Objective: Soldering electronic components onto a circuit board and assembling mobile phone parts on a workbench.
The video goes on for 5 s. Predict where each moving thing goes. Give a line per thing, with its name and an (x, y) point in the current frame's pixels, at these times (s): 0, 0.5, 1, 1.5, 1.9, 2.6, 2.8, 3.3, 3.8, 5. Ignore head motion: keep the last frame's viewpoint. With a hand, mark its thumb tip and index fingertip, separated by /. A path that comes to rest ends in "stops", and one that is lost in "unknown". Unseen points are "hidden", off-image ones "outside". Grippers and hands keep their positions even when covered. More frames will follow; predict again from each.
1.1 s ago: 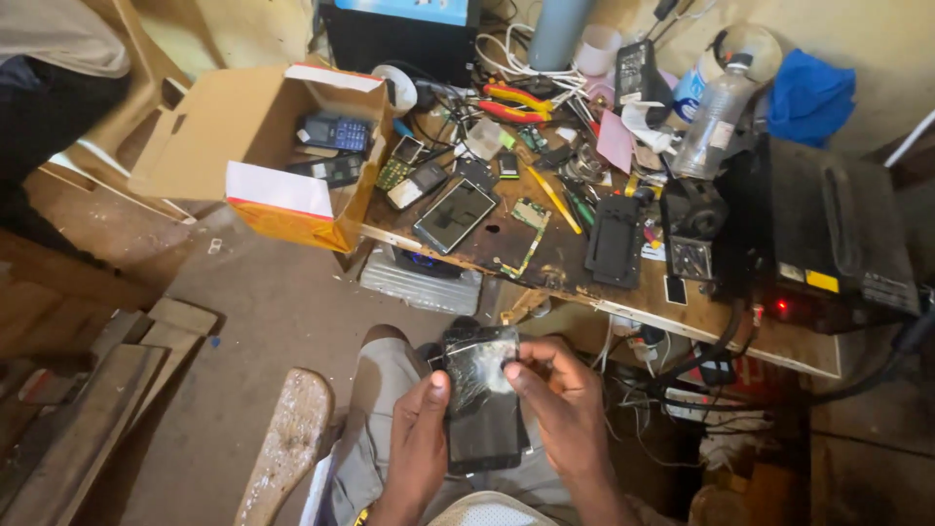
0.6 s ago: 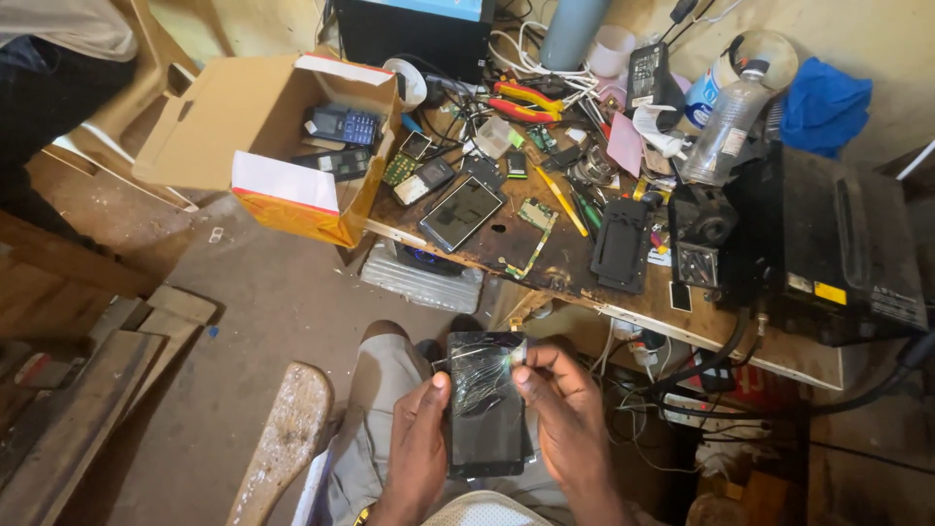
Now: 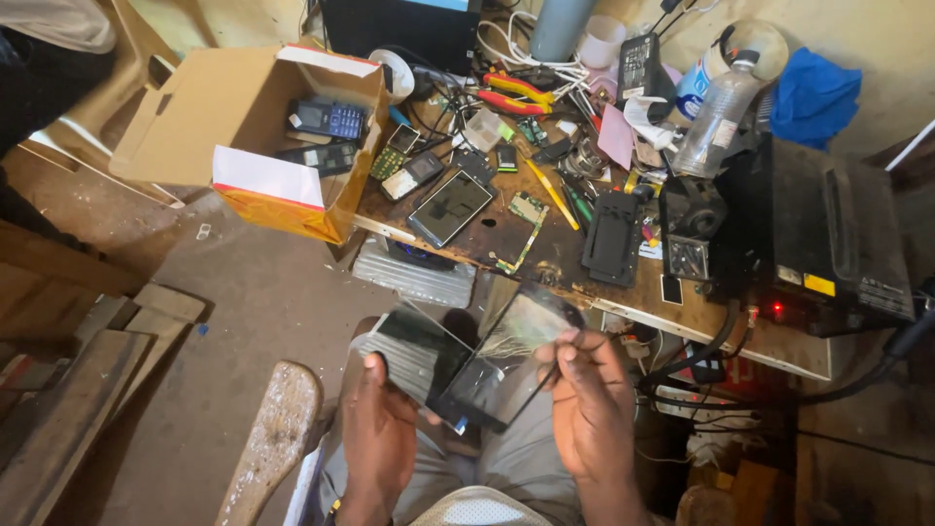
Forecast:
cracked touchscreen glass: (511, 361) (558, 369) (570, 390) (573, 396) (568, 400) (529, 404) (516, 401) (512, 413) (510, 423) (514, 404)
black phone LCD panel: (418, 358) (405, 356) (403, 364) (402, 365) (402, 366) (405, 369) (409, 373) (428, 417) (442, 421) (435, 413)
left hand: (368, 360)/(423, 410) (347, 363)/(400, 378) (345, 369)/(385, 362) (344, 369)/(380, 360) (342, 369)/(379, 361) (342, 373)/(370, 392) (346, 369)/(373, 338) (394, 374)/(411, 356) (436, 386)/(458, 360) (427, 364)/(448, 380)
right hand: (565, 353)/(563, 345) (586, 350)/(587, 338) (629, 346)/(528, 378) (647, 362)/(542, 357) (640, 367)/(529, 348) (579, 460)/(534, 366) (537, 491)/(539, 373) (529, 491)/(530, 383) (524, 496)/(517, 394) (502, 483)/(524, 378)

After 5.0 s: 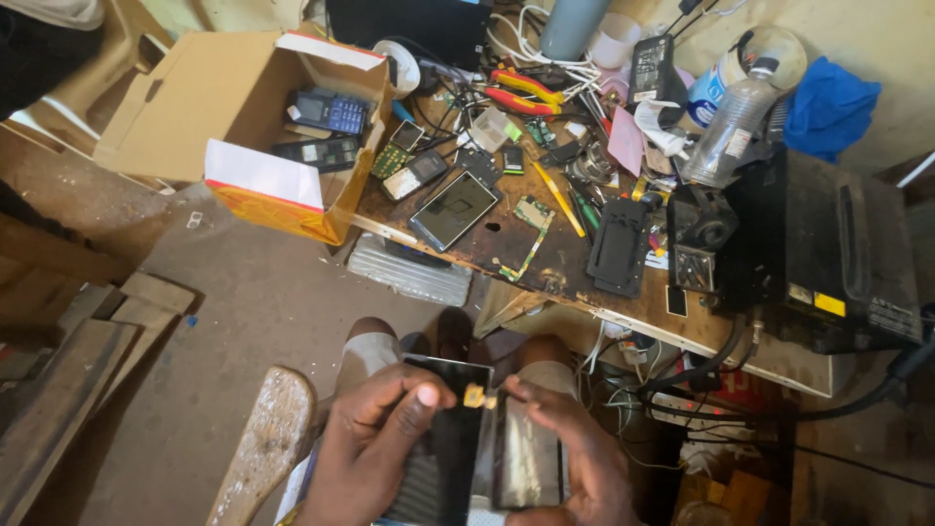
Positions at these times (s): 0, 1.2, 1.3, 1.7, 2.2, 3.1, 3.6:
cracked touchscreen glass: (529, 450) (511, 428) (513, 435) (519, 453) (519, 459) (544, 152) (547, 158)
black phone LCD panel: (437, 443) (444, 426) (446, 432) (453, 439) (453, 445) (321, 459) (426, 368)
left hand: (430, 390)/(451, 405) (450, 380)/(455, 399) (452, 386)/(454, 404) (459, 388)/(456, 413) (458, 392)/(457, 414) (301, 445)/(317, 448) (415, 371)/(421, 341)
right hand: (507, 519)/(532, 406) (534, 475)/(501, 400) (532, 487)/(499, 406) (533, 519)/(501, 420) outside/(505, 423) (534, 162)/(565, 131) (455, 373)/(449, 377)

